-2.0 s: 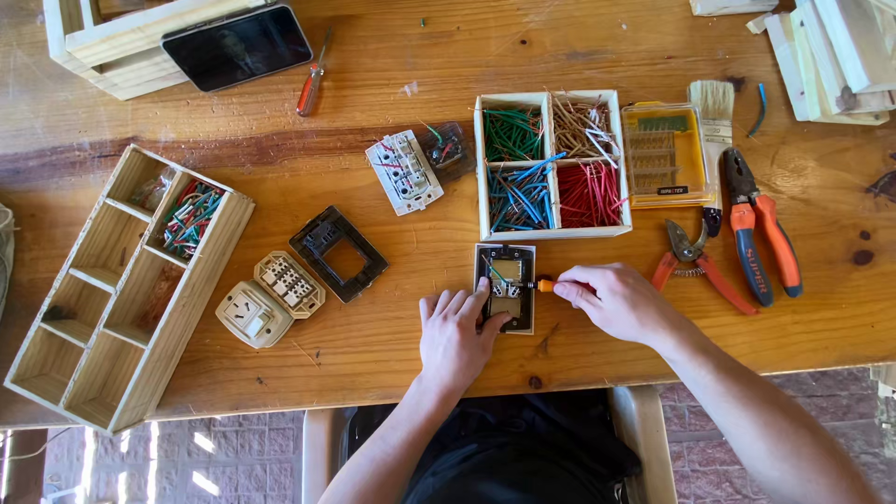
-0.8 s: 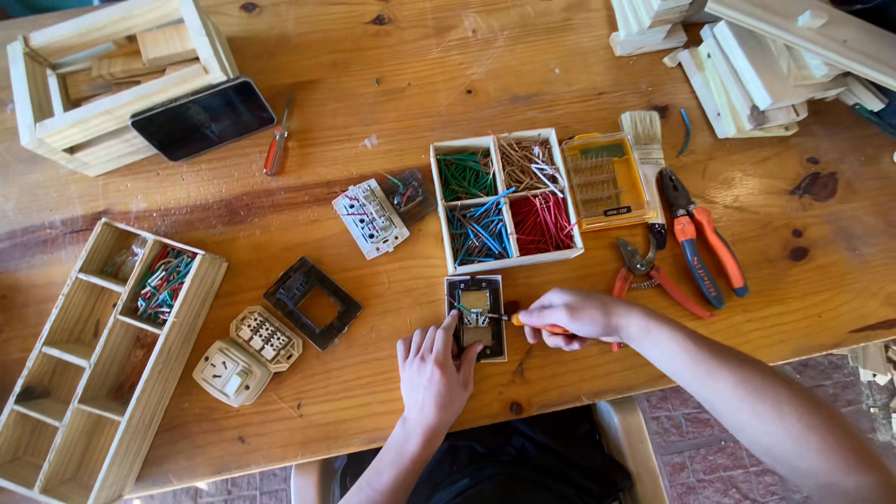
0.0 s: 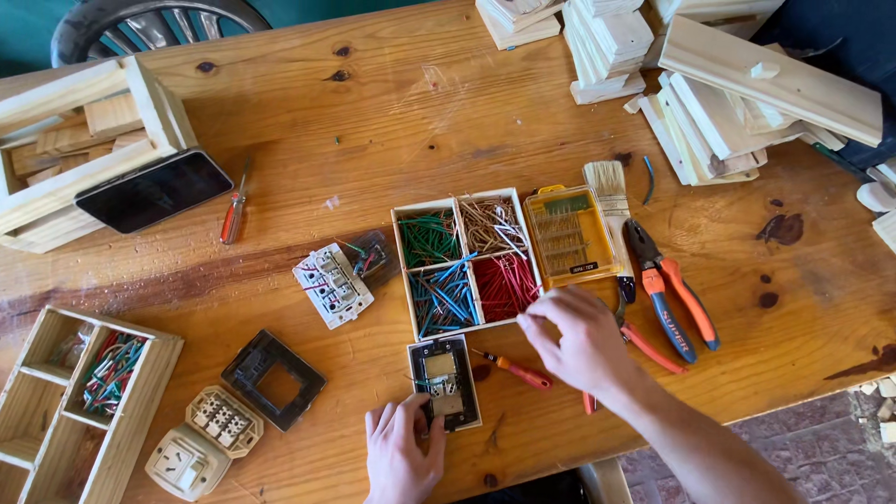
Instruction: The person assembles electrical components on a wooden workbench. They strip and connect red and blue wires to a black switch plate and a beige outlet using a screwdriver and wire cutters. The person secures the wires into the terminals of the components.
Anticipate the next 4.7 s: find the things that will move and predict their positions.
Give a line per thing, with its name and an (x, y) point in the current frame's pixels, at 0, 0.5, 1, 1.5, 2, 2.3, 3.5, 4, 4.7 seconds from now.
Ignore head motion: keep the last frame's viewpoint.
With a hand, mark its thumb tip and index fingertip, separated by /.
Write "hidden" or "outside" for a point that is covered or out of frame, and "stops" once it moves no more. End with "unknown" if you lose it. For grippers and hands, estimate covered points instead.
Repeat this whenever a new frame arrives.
short red wire: hidden hidden hidden hidden hidden (493, 266) (549, 277) (512, 362) (470, 413)
orange-handled spring cutters: (626, 333) (626, 333) (626, 333) (626, 333) (626, 333) (626, 333) (626, 333) (626, 333) (595, 348)
left hand: (440, 418)/(428, 399) (440, 413)/(428, 395) (441, 414)/(428, 394) (439, 415)/(430, 396) (440, 415)/(429, 397) (439, 414)/(429, 396) (446, 456)/(438, 454) (497, 384)/(490, 368) (463, 430)/(458, 425)
right hand: (521, 322)/(526, 323) (504, 281)/(496, 255) (498, 274)/(497, 254) (499, 292)/(499, 289) (502, 266)/(510, 256) (516, 286)/(502, 283) (554, 281)/(556, 281) (504, 369)/(501, 361) (584, 391)/(623, 359)

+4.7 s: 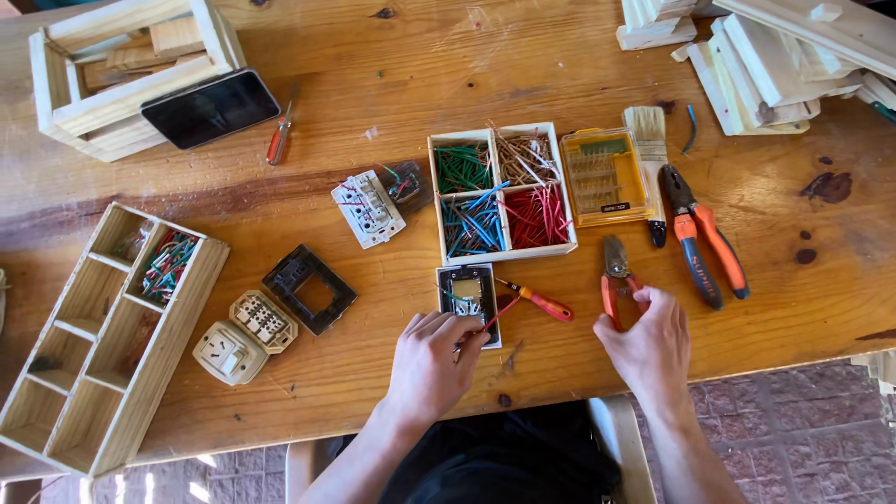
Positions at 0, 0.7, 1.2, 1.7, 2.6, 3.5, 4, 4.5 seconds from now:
short red wire: (491, 321) (461, 341) (456, 341) (463, 338) (431, 365) (449, 337) (449, 335) (442, 330)
orange-handled spring cutters: (619, 281) (514, 392) (504, 377) (498, 380) (487, 396) (481, 385) (481, 385) (511, 392)
left hand: (484, 335)/(479, 331) (454, 350)/(450, 349) (453, 347)/(451, 348) (458, 331)/(453, 344) (465, 358)/(468, 367) (437, 337)/(434, 346) (455, 341)/(436, 342) (441, 341)/(437, 368)
right hand: (604, 324)/(646, 294) (523, 414)/(525, 386) (510, 404)/(520, 379) (506, 408)/(523, 383) (493, 422)/(517, 398) (489, 412)/(513, 392) (487, 409)/(511, 390) (520, 413)/(528, 379)

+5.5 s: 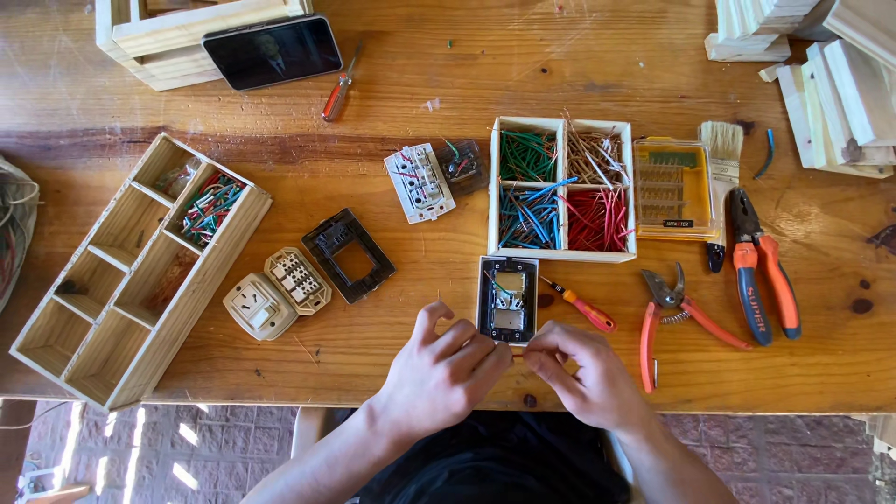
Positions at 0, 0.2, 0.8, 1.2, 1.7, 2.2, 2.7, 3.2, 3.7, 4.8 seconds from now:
short red wire: (512, 353) (514, 362) (516, 377) (514, 377) (502, 344) (500, 343) (498, 342) (496, 344) (427, 313) (298, 381)
left hand: (496, 341)/(493, 352) (508, 355)/(493, 366) (512, 377)/(506, 403) (511, 376)/(506, 404) (499, 357)/(483, 385) (470, 327)/(487, 318) (495, 341)/(479, 346) (495, 351)/(476, 382) (429, 313)/(436, 331) (311, 373)/(319, 383)
right hand: (523, 361)/(520, 359) (526, 360)/(527, 359) (531, 377)/(535, 371) (534, 378)/(535, 370) (521, 355)/(525, 351) (515, 345)/(507, 349) (516, 340)/(513, 339) (516, 348)/(514, 338) (570, 317)/(567, 316) (204, 213)/(231, 211)

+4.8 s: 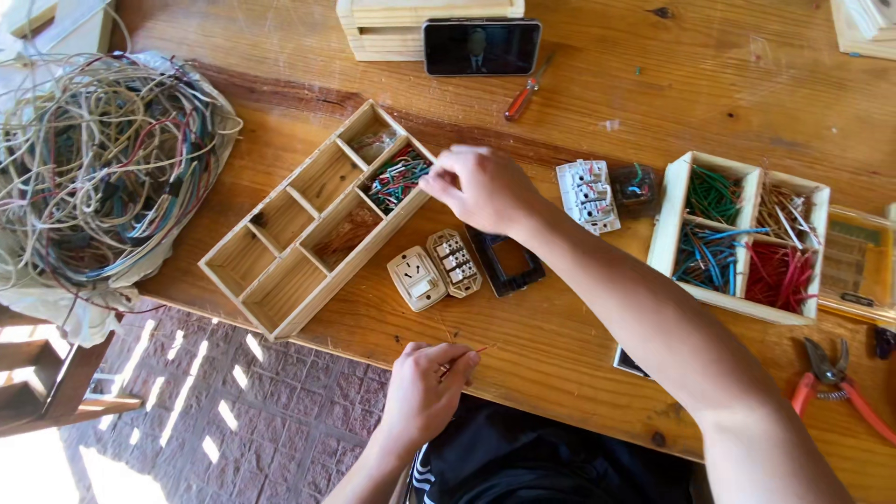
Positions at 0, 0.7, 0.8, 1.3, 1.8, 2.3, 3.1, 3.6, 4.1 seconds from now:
short red wire: (461, 360) (577, 374) (602, 381) (658, 400) (661, 404) (656, 377) (722, 335) (702, 345) (695, 347)
black switch plate with white rim: (637, 353) (637, 353) (637, 353) (637, 353) (637, 353) (637, 353) (649, 332) stops
left hand: (477, 356)/(477, 367) (589, 373)/(574, 394) (609, 381)/(602, 409) (675, 411)/(656, 411) (666, 399)/(646, 440) (663, 383)/(647, 426) (660, 349)/(652, 313) (651, 383)/(663, 299) (646, 373)/(659, 299)
right hand: (426, 183)/(444, 187) (607, 379)/(605, 374) (632, 389)/(637, 384) (707, 413)/(711, 409) (701, 424)/(715, 418) (692, 422)/(699, 411) (722, 336)/(715, 330) (705, 341)/(697, 337) (699, 341)/(694, 338)

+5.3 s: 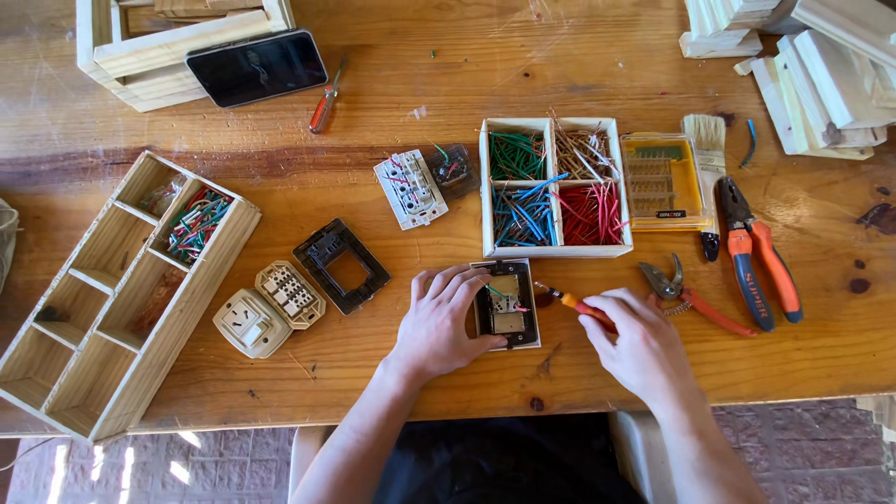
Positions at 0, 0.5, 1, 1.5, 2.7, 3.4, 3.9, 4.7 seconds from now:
red and yellow screwdriver: (577, 305) (563, 322) (559, 323) (558, 322) (553, 318) (557, 314) (553, 321) (563, 322)
right hand: (584, 320)/(585, 304) (569, 337)/(569, 320) (560, 329)/(566, 319) (553, 329)/(556, 315) (545, 328)/(547, 314) (548, 326)/(545, 311) (548, 315)/(552, 321) (553, 333)/(550, 319)

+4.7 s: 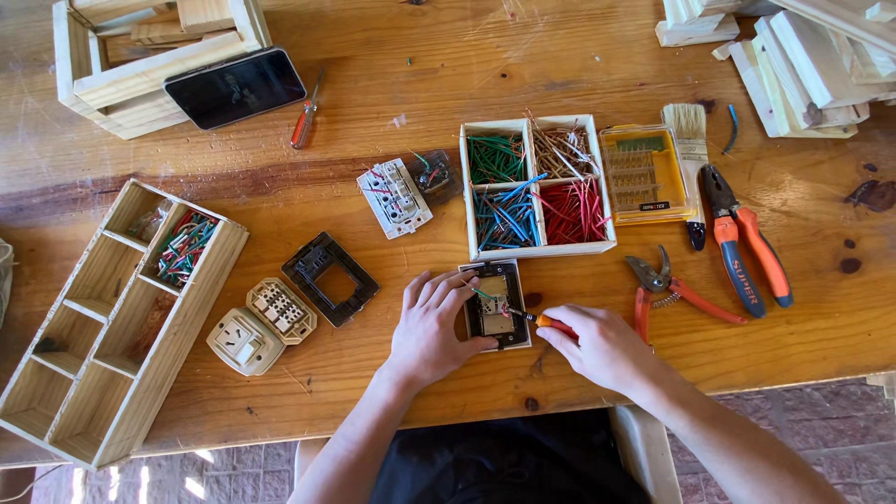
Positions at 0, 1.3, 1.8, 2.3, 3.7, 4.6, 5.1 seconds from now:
right hand: (543, 334)/(540, 321) (537, 317)/(539, 324) (532, 334)/(536, 321) (530, 306)/(532, 338) (550, 343)/(560, 317) (551, 307)/(553, 343) (543, 328)/(543, 318)

